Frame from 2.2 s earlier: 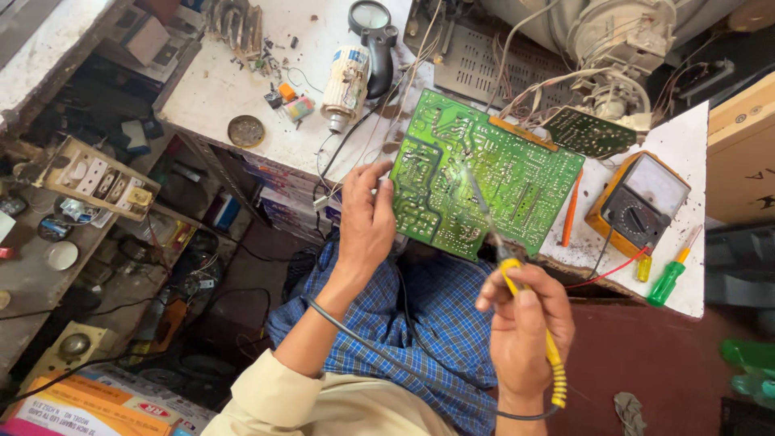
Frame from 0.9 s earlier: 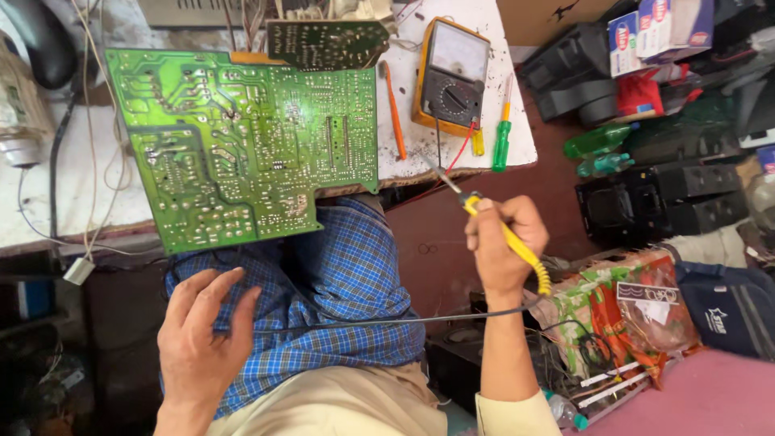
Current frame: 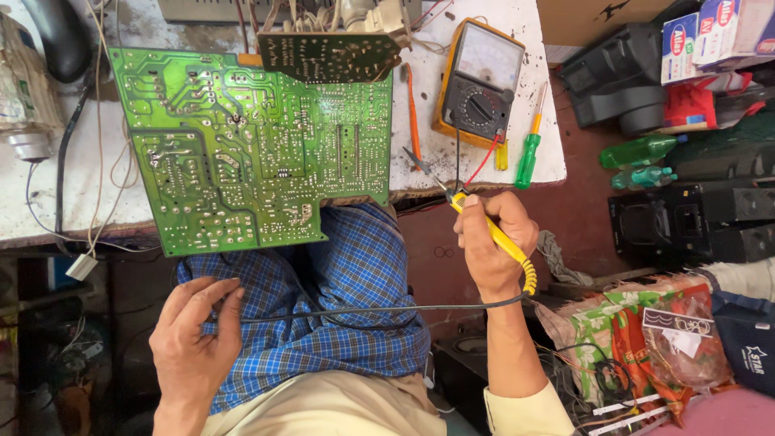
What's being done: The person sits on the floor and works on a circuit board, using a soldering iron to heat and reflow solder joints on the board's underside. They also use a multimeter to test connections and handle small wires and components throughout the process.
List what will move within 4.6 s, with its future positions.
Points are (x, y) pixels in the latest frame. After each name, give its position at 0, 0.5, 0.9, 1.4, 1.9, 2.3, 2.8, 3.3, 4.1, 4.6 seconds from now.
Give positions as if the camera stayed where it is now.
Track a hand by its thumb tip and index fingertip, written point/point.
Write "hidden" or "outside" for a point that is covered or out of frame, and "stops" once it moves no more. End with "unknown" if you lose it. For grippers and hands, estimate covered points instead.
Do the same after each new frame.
yellow soldering iron: (470, 211) (467, 209) (463, 205) (418, 230) (307, 204) (300, 204) (301, 205) (295, 214) (459, 210) (472, 208)
left hand: (236, 291)/(230, 281) (229, 295)/(224, 284) (225, 297)/(221, 287) (210, 280)/(168, 258) (206, 262)/(126, 220) (196, 254)/(133, 212) (197, 252)/(147, 207) (204, 250)/(152, 206) (207, 253)/(147, 215) (207, 259)/(151, 212)
right hand: (472, 196)/(474, 219) (470, 195)/(474, 219) (466, 190)/(468, 213) (433, 217)/(436, 233) (318, 185)/(321, 204) (313, 186)/(316, 207) (313, 186)/(318, 209) (307, 198)/(314, 218) (478, 200)/(475, 202) (477, 193)/(478, 217)

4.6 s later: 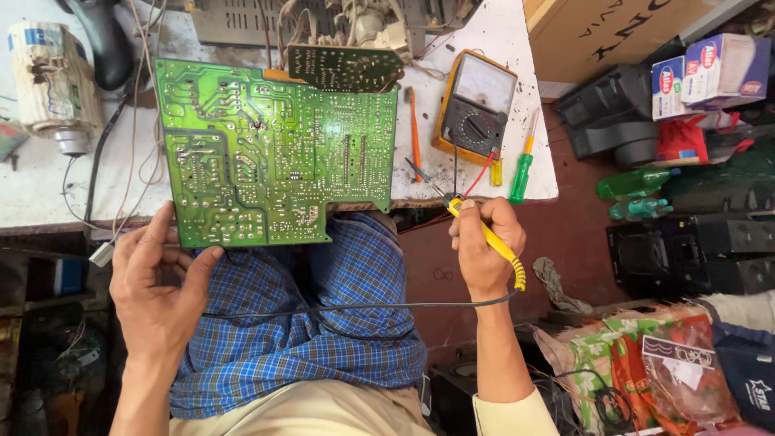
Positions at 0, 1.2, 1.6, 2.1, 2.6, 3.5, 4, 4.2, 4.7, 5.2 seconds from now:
yellow soldering iron: (465, 216) (493, 229) (490, 228) (499, 230) (338, 195) (308, 194) (305, 200) (306, 200) (431, 206) (497, 218)
left hand: (215, 252)/(169, 204) (214, 252)/(168, 206) (213, 253)/(169, 207) (218, 251)/(175, 202) (218, 243)/(165, 195) (217, 243)/(167, 196) (220, 242)/(171, 197) (219, 241)/(170, 198) (217, 244)/(167, 203) (261, 256)/(158, 197)
right hand: (470, 201)/(471, 224) (503, 218)/(504, 243) (497, 216)/(497, 240) (508, 216)/(510, 240) (354, 179)/(357, 198) (320, 176)/(324, 194) (317, 186)/(321, 205) (318, 184)/(320, 201) (448, 195)/(446, 207) (506, 221)/(506, 213)

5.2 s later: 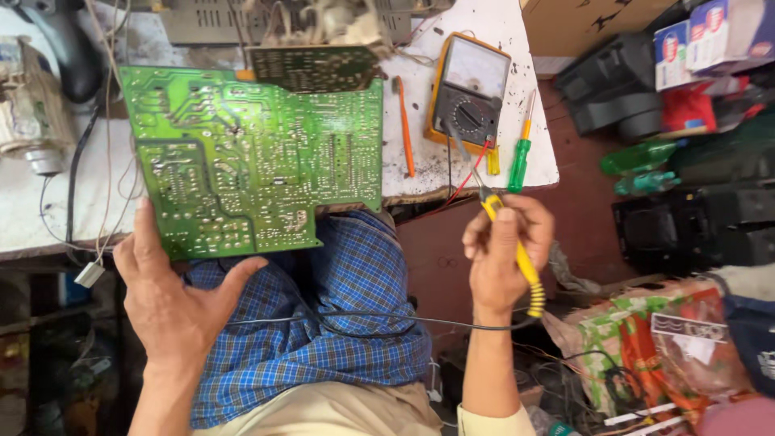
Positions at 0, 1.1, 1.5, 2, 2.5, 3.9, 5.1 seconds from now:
yellow soldering iron: (495, 212) (478, 216) (464, 206) (470, 203) (540, 224) (547, 241) (295, 192)
large green circuit board: (254, 160) (238, 148) (237, 146) (235, 145) (233, 150) (237, 149) (255, 131)
left hand: (254, 266)/(139, 214) (246, 241)/(126, 209) (245, 242)/(121, 200) (242, 241)/(122, 207) (241, 246)/(122, 209) (242, 253)/(130, 220) (260, 243)/(145, 201)
right hand: (505, 215)/(505, 207) (484, 208)/(472, 204) (464, 195)/(453, 191) (473, 191)/(461, 188) (560, 223)/(546, 215) (560, 235)/(549, 231) (304, 179)/(295, 180)

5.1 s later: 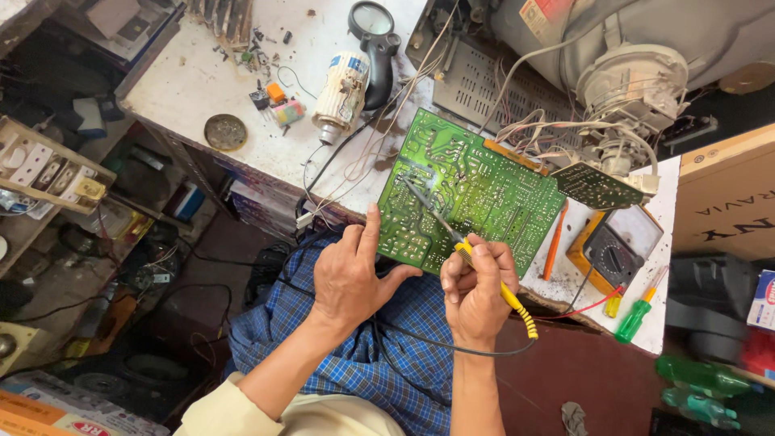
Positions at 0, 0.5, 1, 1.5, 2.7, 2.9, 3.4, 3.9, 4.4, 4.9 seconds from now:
yellow soldering iron: (469, 252) (466, 253) (464, 254) (450, 259) (456, 262) (453, 263) (452, 263) (451, 263) (458, 267) (451, 266)
right hand: (482, 248)/(474, 244) (482, 250)/(472, 246) (480, 250)/(469, 247) (464, 256)/(457, 253) (473, 258)/(464, 254) (468, 259)/(459, 256) stops

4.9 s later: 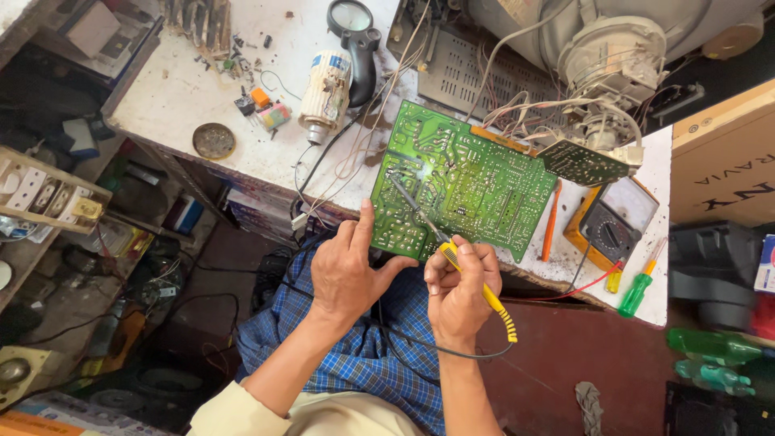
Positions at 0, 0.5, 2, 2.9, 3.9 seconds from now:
yellow soldering iron: (451, 253) (425, 258) hidden hidden hidden
black power cord with plug: (384, 333) (384, 333) (376, 350) (351, 382) (200, 309)
left hand: (413, 264)/(365, 199) (383, 262)/(353, 210) (207, 228)/(198, 229) (340, 385)/(348, 376) (224, 307)/(226, 313)
right hand: (468, 247)/(458, 247) (431, 262)/(428, 253) (416, 390)/(420, 370) (458, 401)/(459, 390) (357, 309)/(356, 307)

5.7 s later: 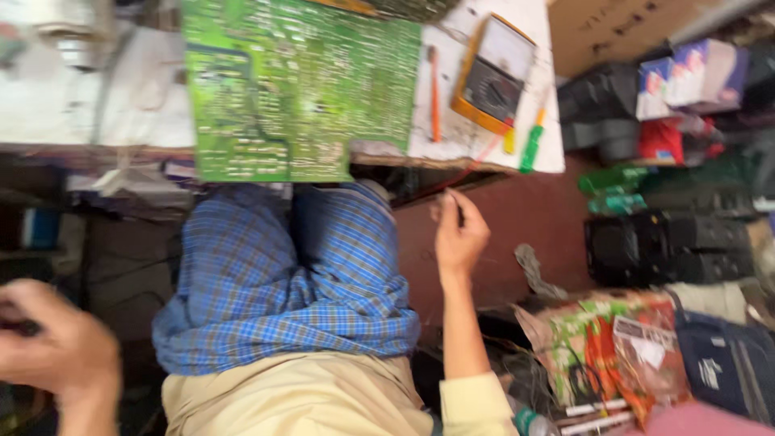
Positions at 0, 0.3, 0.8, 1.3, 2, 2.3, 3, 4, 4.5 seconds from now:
black multimeter probe with lead: hidden hidden (467, 144) (417, 189) (455, 257) (462, 272) (112, 65) (130, 23) (138, 36)
red multimeter probe with lead: (478, 157) (478, 157) (478, 157) (478, 157) (478, 157) (478, 157) (444, 188) (551, 215) (522, 135)
left hand: (67, 265)/(73, 285) (279, 281)/(272, 280) (385, 288)/(385, 272) (414, 239)/(431, 211) (426, 236)/(421, 230) (414, 263)/(435, 226) (128, 68)/(131, 62) (153, 30)/(153, 15) (147, 38)/(141, 29)
right hand: (448, 195)/(447, 187) (463, 171)/(475, 166) (471, 151)/(462, 159) (394, 208)/(394, 202) (509, 258)/(507, 260) (455, 253)/(468, 244) (413, 181)/(413, 180) (558, 211)/(546, 211) (505, 111)/(519, 115)

